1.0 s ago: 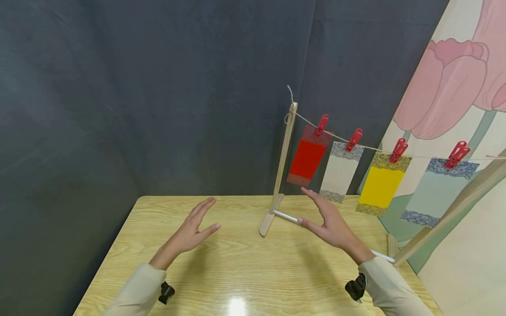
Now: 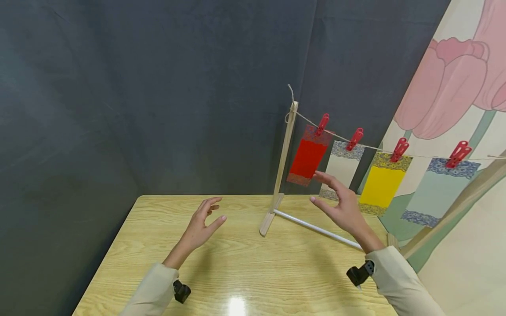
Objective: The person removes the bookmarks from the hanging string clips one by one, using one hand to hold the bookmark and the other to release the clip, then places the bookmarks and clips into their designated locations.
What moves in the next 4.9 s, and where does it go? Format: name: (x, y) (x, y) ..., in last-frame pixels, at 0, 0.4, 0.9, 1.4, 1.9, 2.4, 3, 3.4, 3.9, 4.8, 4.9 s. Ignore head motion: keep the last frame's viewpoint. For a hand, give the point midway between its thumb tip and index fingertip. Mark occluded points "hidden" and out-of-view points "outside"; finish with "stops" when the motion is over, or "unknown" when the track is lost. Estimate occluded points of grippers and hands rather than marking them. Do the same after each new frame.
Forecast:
left hand: (229, 208) (230, 207) (235, 205) (240, 203) (242, 203) (247, 202) (251, 201) (253, 200) (256, 198) (262, 192) (262, 191)
right hand: (320, 187) (324, 180) (328, 174) (332, 165) (332, 157) (332, 151) (332, 140) (332, 134) (335, 125) (337, 118) (336, 118)

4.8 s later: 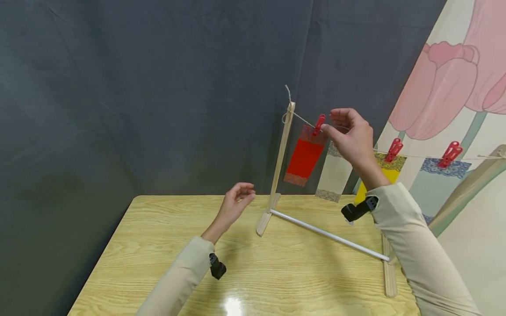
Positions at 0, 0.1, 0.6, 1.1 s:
left hand: (259, 191) (260, 190) (264, 187) (267, 182)

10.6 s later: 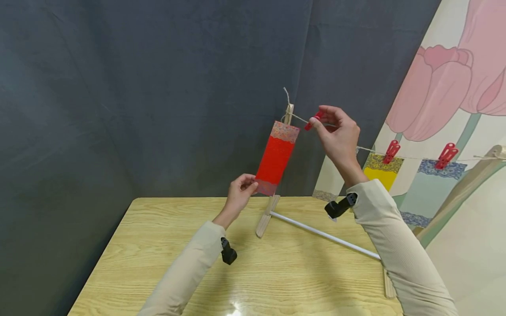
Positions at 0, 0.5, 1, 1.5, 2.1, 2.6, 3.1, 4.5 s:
red bookmark: (275, 159) (271, 158) (266, 157) (262, 158) (259, 157) (255, 158) (251, 160) (231, 164)
red plastic clip: (313, 121) (311, 121) (309, 121) (306, 123) (305, 126) (302, 131) (302, 136) (299, 149)
left hand: (264, 182) (260, 181) (255, 181) (252, 182) (250, 183) (246, 183) (245, 185) (227, 190)
right hand: (321, 113) (323, 117) (323, 122) (319, 128) (317, 132) (314, 137) (315, 141) (312, 155)

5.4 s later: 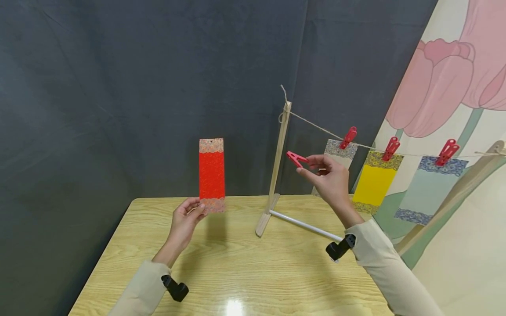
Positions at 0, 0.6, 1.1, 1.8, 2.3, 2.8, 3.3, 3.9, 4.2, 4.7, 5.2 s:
red bookmark: (212, 175) (209, 182) (203, 186) (199, 192) (198, 197) (196, 200) (195, 204) (194, 207) (193, 210) (191, 213) (191, 216)
red plastic clip: (296, 159) (296, 164) (297, 170) (295, 178) (294, 183) (293, 189) (292, 193) (291, 198) (290, 201) (288, 205) (287, 210)
left hand: (209, 202) (204, 207) (200, 210) (196, 217) (194, 222) (192, 225) (191, 228) (191, 232) (189, 235) (189, 238) (187, 240)
right hand: (309, 165) (309, 171) (310, 176) (307, 184) (307, 189) (306, 194) (304, 197) (304, 203) (304, 205) (301, 210) (300, 215)

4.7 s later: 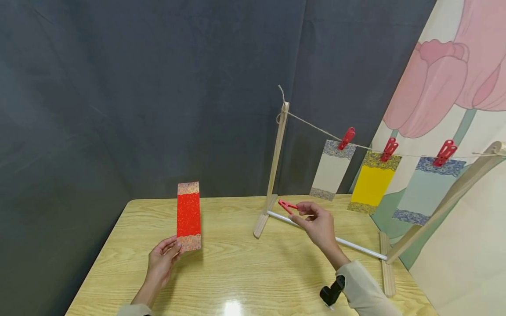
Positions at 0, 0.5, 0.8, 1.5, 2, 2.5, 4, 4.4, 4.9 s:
red bookmark: (188, 215) (188, 218) (187, 219) (186, 223) (185, 226) (184, 230) (184, 236) (184, 238) (184, 241)
red plastic clip: (286, 206) (286, 211) (285, 215) (285, 223) (287, 228) (287, 232) (288, 243) (287, 247) (287, 249)
left hand: (186, 240) (184, 242) (184, 244) (182, 247) (181, 250) (180, 253) (179, 256) stops
right hand: (299, 211) (298, 216) (298, 219) (298, 227) (298, 232) (298, 236) (299, 248) (298, 251) (298, 254)

